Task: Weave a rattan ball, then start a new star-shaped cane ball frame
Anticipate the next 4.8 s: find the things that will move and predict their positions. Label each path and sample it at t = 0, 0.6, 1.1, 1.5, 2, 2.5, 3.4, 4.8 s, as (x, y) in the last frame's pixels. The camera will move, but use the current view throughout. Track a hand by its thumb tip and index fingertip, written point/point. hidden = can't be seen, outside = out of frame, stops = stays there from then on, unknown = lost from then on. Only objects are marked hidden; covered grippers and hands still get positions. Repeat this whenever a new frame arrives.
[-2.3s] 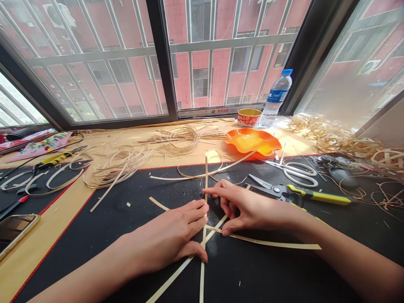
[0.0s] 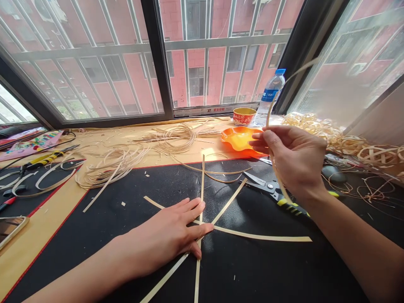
flat pale cane strip: (268, 130) (245, 171) (241, 177) (246, 178) (233, 192) (222, 214) (225, 227) (224, 226)
left hand: (199, 245)/(213, 233) (201, 246)/(214, 232) (205, 252)/(211, 231) (202, 247)/(212, 233) (201, 248)/(212, 230) (201, 248)/(212, 231) (203, 239)/(217, 234) (204, 245)/(213, 229)
right hand: (261, 132)/(261, 130) (235, 160)/(237, 160) (234, 171)/(234, 158) (248, 191)/(234, 173) (235, 202)/(225, 185) (226, 219)/(216, 205) (216, 220)/(204, 205) (215, 221)/(205, 200)

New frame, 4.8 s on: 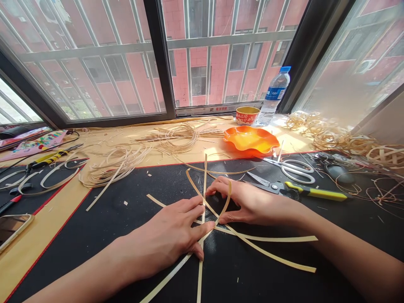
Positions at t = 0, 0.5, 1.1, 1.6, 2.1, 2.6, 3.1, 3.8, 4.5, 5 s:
flat pale cane strip: (227, 226) (226, 225) (229, 217) (235, 221) (231, 227) (228, 225) (227, 225) (225, 233) stops
left hand: (207, 246)/(215, 229) (205, 246)/(217, 232) (202, 240)/(216, 231) (200, 242)/(217, 234) (201, 243)/(217, 237) (201, 242)/(222, 232) (206, 256)/(216, 226) (202, 253)/(210, 233) (203, 254)/(210, 233) (208, 259)/(211, 232)
right hand: (218, 222)/(208, 200) (218, 222)/(209, 199) (231, 227)/(226, 214) (238, 232)/(256, 230) (235, 238)/(242, 237) (236, 231)/(241, 236) (230, 236)/(226, 228) (230, 244)/(230, 237) (249, 244)/(240, 241) unknown

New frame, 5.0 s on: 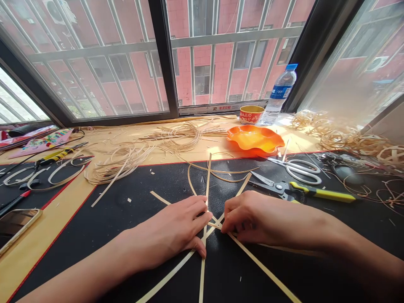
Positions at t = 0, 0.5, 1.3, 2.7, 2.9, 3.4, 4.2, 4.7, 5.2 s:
flat pale cane strip: (214, 171) (214, 171) (214, 171) (214, 171) (214, 171) (214, 171) (216, 173) (258, 140) (254, 143)
left hand: (211, 257)/(214, 230) (208, 255)/(221, 206) (211, 258)/(216, 218) (211, 259)/(207, 232) (211, 255)/(217, 230) (210, 245)/(226, 248) (208, 240)/(228, 236) (208, 241)/(227, 236) (207, 240)/(230, 233)

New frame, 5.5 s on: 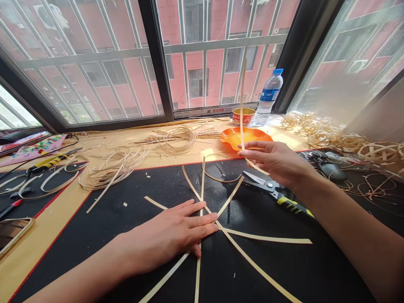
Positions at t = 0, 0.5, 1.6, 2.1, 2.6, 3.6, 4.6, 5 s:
flat pale cane strip: (242, 141) (225, 173) (219, 192) (218, 194) (217, 194) (215, 200) (216, 207) (216, 211)
left hand: (202, 240)/(224, 232) (202, 241)/(225, 233) (202, 239)/(221, 234) (205, 241)/(221, 233) (203, 248)/(206, 224) (204, 255)/(207, 202) stops
right hand: (238, 153)/(241, 150) (226, 182)/(228, 181) (219, 198)/(224, 201) (219, 199)/(221, 193) (218, 197)/(214, 187) (213, 196)/(209, 194) (212, 208)/(213, 204) (211, 214)/(214, 208)

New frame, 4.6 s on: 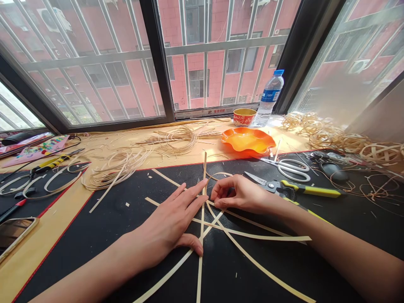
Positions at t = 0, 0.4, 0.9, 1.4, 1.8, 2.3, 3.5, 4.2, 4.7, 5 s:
flat pale cane strip: (218, 207) (217, 211) (218, 212) (218, 211) (218, 211) (213, 211) stops
left hand: (206, 254)/(210, 202) (206, 255)/(211, 202) (206, 258)/(206, 200) (203, 244)/(191, 227) (201, 245)/(181, 247) (200, 248)/(184, 239) (201, 247)/(191, 231) (202, 249)/(194, 227) (204, 249)/(193, 226) (200, 248)/(191, 228)
right hand: (214, 208)/(214, 204) (213, 214)/(216, 208) (214, 215)/(203, 209) (214, 214)/(200, 206) (214, 214)/(200, 208) (216, 214)/(203, 215) (224, 213)/(223, 216) (224, 214)/(225, 215) (222, 222)/(224, 215) (223, 232)/(222, 212)

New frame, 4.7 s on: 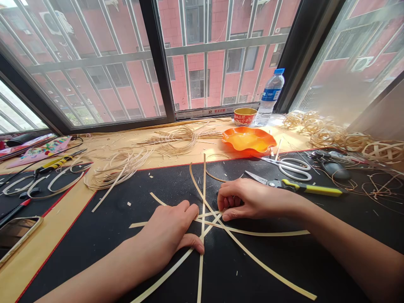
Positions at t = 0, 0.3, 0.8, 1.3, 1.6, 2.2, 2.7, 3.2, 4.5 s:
left hand: (205, 247)/(194, 225) (201, 246)/(192, 227) (204, 245)/(191, 231) (207, 236)/(199, 230) (201, 228)/(197, 229) (187, 221)/(191, 231) (185, 223)/(190, 234) (181, 227)/(189, 235) (202, 250)/(229, 242)
right hand: (223, 221)/(225, 214) (224, 230)/(222, 211) (225, 230)/(222, 210) (224, 230)/(222, 210) (226, 233)/(223, 211) (229, 233)/(223, 211) (230, 233)/(223, 212) (231, 233)/(224, 212) (225, 219)/(221, 213)

